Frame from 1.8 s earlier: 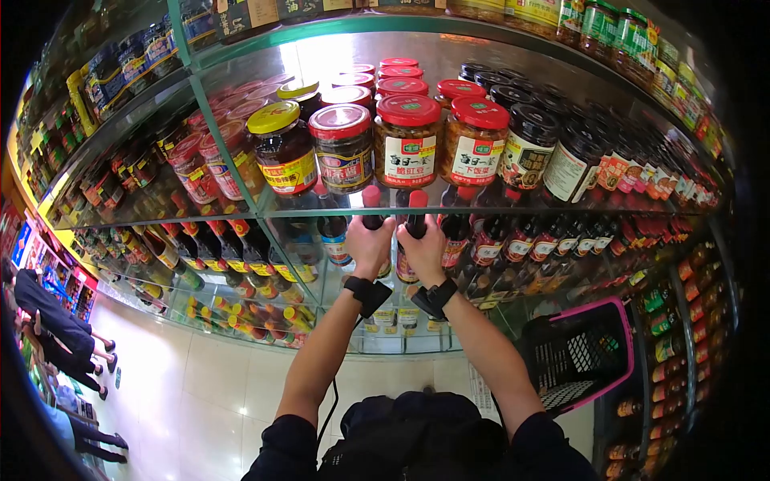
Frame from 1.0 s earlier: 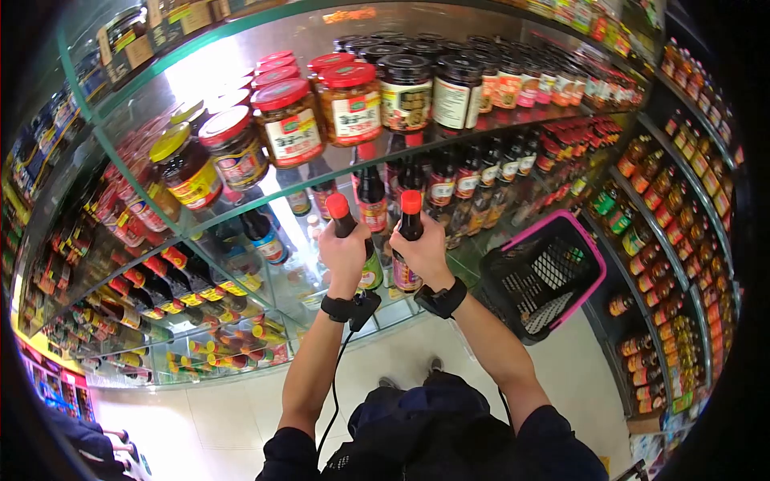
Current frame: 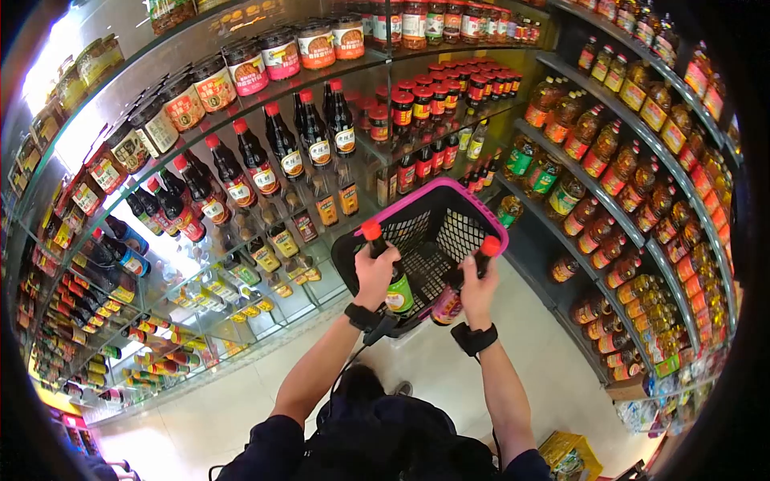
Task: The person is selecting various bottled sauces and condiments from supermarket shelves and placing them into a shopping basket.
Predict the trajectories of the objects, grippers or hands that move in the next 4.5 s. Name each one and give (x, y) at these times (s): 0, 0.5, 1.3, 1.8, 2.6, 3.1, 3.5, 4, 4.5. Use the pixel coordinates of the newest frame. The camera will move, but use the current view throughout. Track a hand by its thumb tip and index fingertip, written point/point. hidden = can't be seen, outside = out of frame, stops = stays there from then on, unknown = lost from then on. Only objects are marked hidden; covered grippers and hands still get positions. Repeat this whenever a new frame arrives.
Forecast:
dark sauce bottle with red cap and green label: (390, 275) (417, 232) (417, 243) (414, 261) (411, 274) (412, 271) stops
dark sauce bottle with red cap and pink-purple label: (461, 289) (472, 220) (439, 224) (429, 238) (426, 255) stops
left hand: (393, 249)/(393, 249) (420, 219)/(414, 218) (416, 239)/(410, 239) (422, 260)/(414, 259) (422, 275)/(415, 270) (423, 272)/(414, 267) (422, 266)/(418, 264) (418, 275)/(419, 273) (419, 276)/(418, 274)
right hand: (470, 254)/(472, 251) (473, 209)/(476, 208) (432, 234)/(435, 229) (429, 254)/(428, 249) (431, 272)/(426, 267) stops

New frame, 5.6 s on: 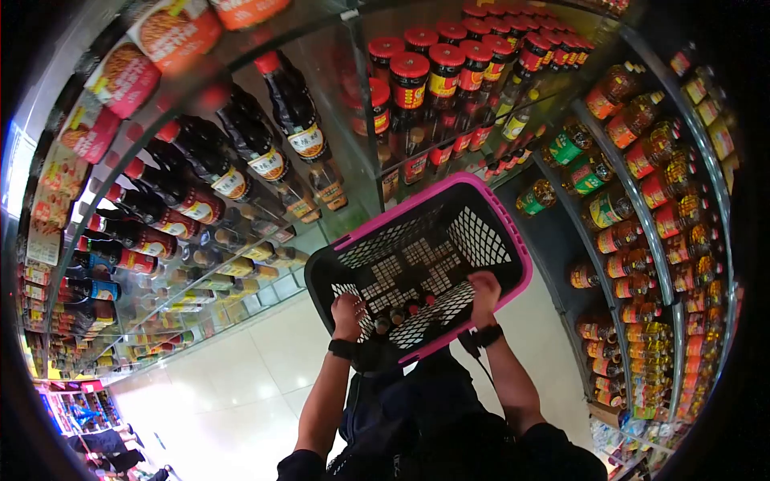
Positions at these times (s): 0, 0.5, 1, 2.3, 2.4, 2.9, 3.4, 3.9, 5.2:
dark sauce bottle with red cap and red label: (123, 257) (123, 257) (123, 257) (120, 259) (123, 256) (126, 284) (186, 302) (348, 307) (435, 256)
dark sauce bottle with red cap and maroon-white label: (138, 236) (138, 236) (138, 236) (134, 248) (131, 250) (149, 284) (236, 319) (434, 306) (464, 249)
left hand: (350, 292)/(353, 292) (346, 330)/(350, 330) (309, 338)/(315, 334) (92, 247)/(94, 237) (96, 242)/(99, 235) (93, 267)/(97, 260) (151, 287)/(154, 275) (337, 286)/(332, 276) (447, 246)/(442, 246)
right hand: (475, 276)/(473, 273) (477, 313)/(482, 304) (427, 327)/(432, 318) (97, 234)/(102, 220) (93, 236)/(99, 216) (105, 268)/(116, 255) (176, 305)/(194, 289) (423, 291)/(430, 274) (464, 239)/(466, 233)

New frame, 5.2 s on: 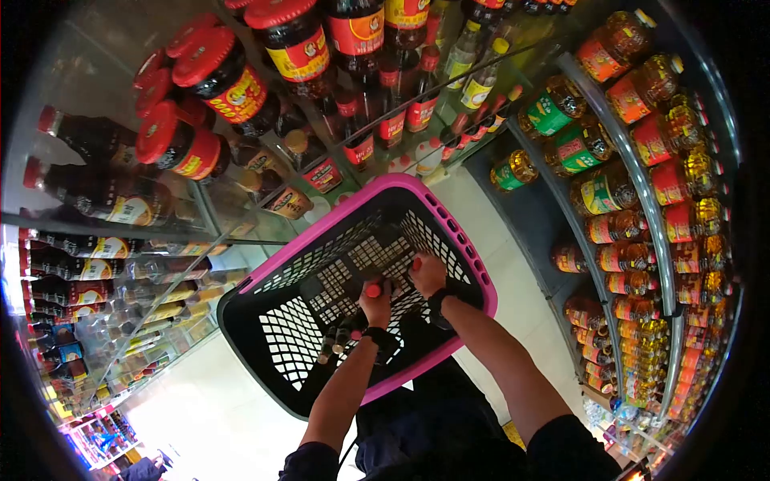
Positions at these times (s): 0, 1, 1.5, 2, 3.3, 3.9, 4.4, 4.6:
dark sauce bottle with red cap and red label: (374, 290) (384, 297) (387, 299) (385, 301) (387, 312) stops
dark sauce bottle with red cap and maroon-white label: (416, 272) (412, 275) (408, 280) (405, 286) (406, 300) stops
left hand: (387, 279)/(382, 278) (408, 304)/(406, 294) (397, 309)/(405, 300) (395, 318)/(402, 299) (310, 305)/(319, 306) (247, 378)/(254, 375) (245, 399)/(252, 393) (230, 397)/(237, 392)
right hand: (412, 266)/(415, 257) (411, 276)/(413, 267) (411, 282)/(415, 279) (410, 288)/(414, 287) (410, 282)/(406, 278) (435, 368)/(450, 354) (405, 394)/(410, 382) (386, 399)/(393, 386)

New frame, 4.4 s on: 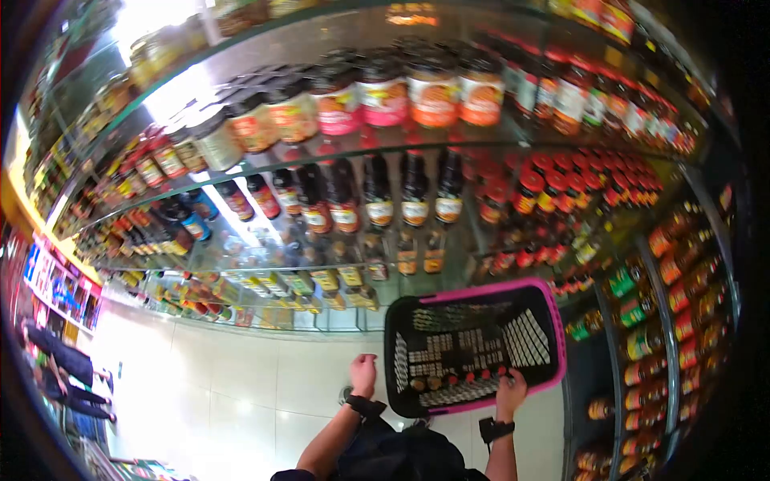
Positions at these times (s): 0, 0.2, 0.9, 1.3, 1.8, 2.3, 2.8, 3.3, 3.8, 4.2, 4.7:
dark sauce bottle with red cap and blue label: (190, 220) (190, 220) (190, 220) (190, 220) (181, 212) (190, 223) (239, 249) (378, 312) (431, 323) (436, 328) (448, 328)
dark sauce bottle with red cap and maroon-white label: (313, 202) (313, 202) (313, 202) (313, 202) (311, 205) (298, 214) (342, 264) (474, 332) (514, 326) (512, 330) (500, 342)
left hand: (370, 354)/(375, 354) (361, 345)/(367, 345) (189, 245)/(185, 240) (175, 191)/(163, 187) (174, 186)/(173, 185) (179, 195)/(179, 196) (228, 216)/(230, 220) (384, 280)/(385, 284) (447, 294)/(446, 298) (453, 299)/(451, 301) (460, 301)/(458, 303)
right hand: (505, 375)/(510, 368) (492, 376)/(499, 368) (241, 273)/(244, 258) (245, 250)/(253, 232) (280, 166)/(301, 151) (266, 169)/(278, 167) (313, 218)/(325, 219) (484, 301)/(490, 294) (524, 309)/(533, 308) (518, 319)/(525, 318) (509, 333)/(512, 331)

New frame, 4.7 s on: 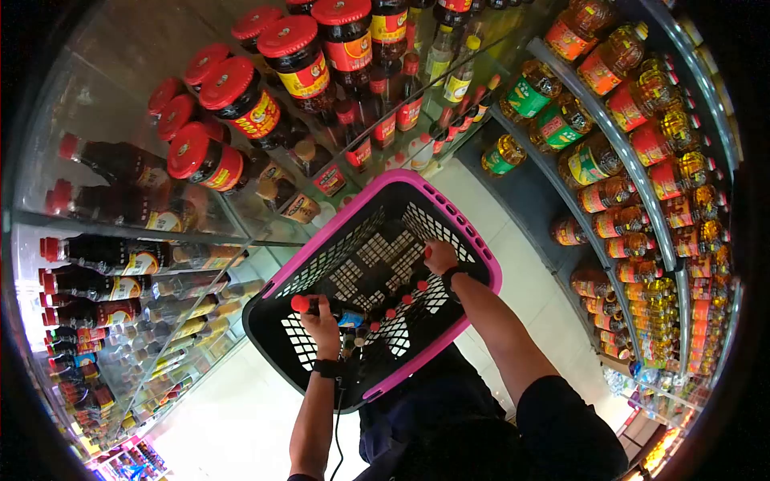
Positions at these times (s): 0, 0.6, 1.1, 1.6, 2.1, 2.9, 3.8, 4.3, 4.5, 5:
dark sauce bottle with red cap and blue label: (338, 313) (352, 298) (354, 289) (375, 268) (387, 254) (417, 247) (422, 255) (425, 260) stops
dark sauce bottle with red cap and maroon-white label: (423, 257) (429, 260) (427, 261) hidden hidden hidden hidden hidden (450, 292) (450, 292)
left hand: (322, 294)/(321, 296) (340, 280)/(337, 281) (349, 272)/(347, 273) (385, 253)/(378, 250) (404, 246)/(393, 232) (365, 321)/(365, 317) (359, 331)/(362, 330) (359, 349)/(365, 344) (365, 346)/(371, 341) (401, 328)/(408, 322)
right hand: (425, 255)/(428, 250) (431, 256)/(434, 253) (433, 263)/(436, 261) (386, 236)/(391, 240) (390, 242)/(398, 237) (417, 246)/(424, 242) (401, 254)/(408, 249) (436, 281)/(436, 277) (488, 290)/(486, 287) (530, 268)/(525, 267)

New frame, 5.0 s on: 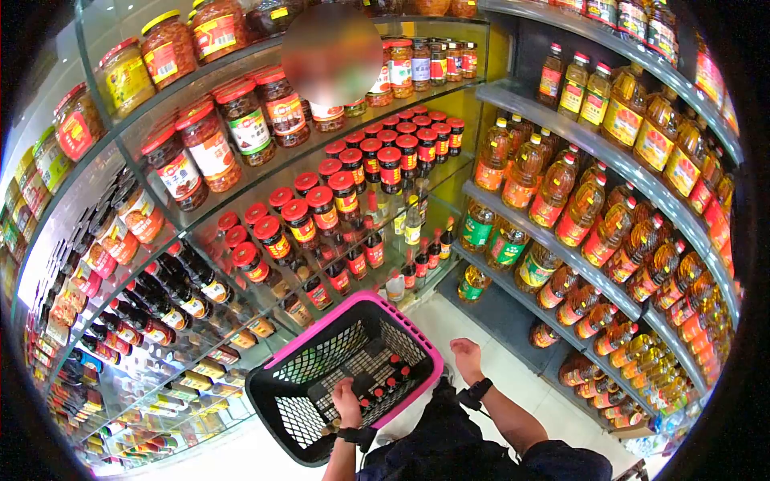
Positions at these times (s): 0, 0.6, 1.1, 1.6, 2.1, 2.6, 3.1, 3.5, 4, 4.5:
clear bottle with yellow cap and yellow label: (413, 224) (413, 224) (411, 220) (425, 228) (440, 253) (429, 274) (340, 353) (336, 365) (346, 373) (352, 368)
dark bottle with tan cap and dark label: hidden (423, 198) (423, 198) (419, 194) (432, 210) (463, 237) (397, 301) (368, 345) (365, 367) (372, 366)
left hand: (347, 379)/(354, 377) (424, 214)/(418, 217) (417, 205)/(408, 204) (425, 210)/(419, 215) (429, 236)/(426, 238) (412, 260)/(411, 260) (320, 341)/(320, 341) (330, 357)/(327, 357) (349, 364)/(345, 359) (359, 361)/(356, 356)
right hand: (455, 342)/(452, 342) (471, 261)/(471, 261) (471, 235)/(471, 236) (417, 174)/(420, 167) (433, 184)/(436, 186) (464, 207)/(464, 208) (384, 280)/(386, 279) (353, 338)/(354, 332) (360, 363)/(356, 355) (369, 364)/(364, 357)

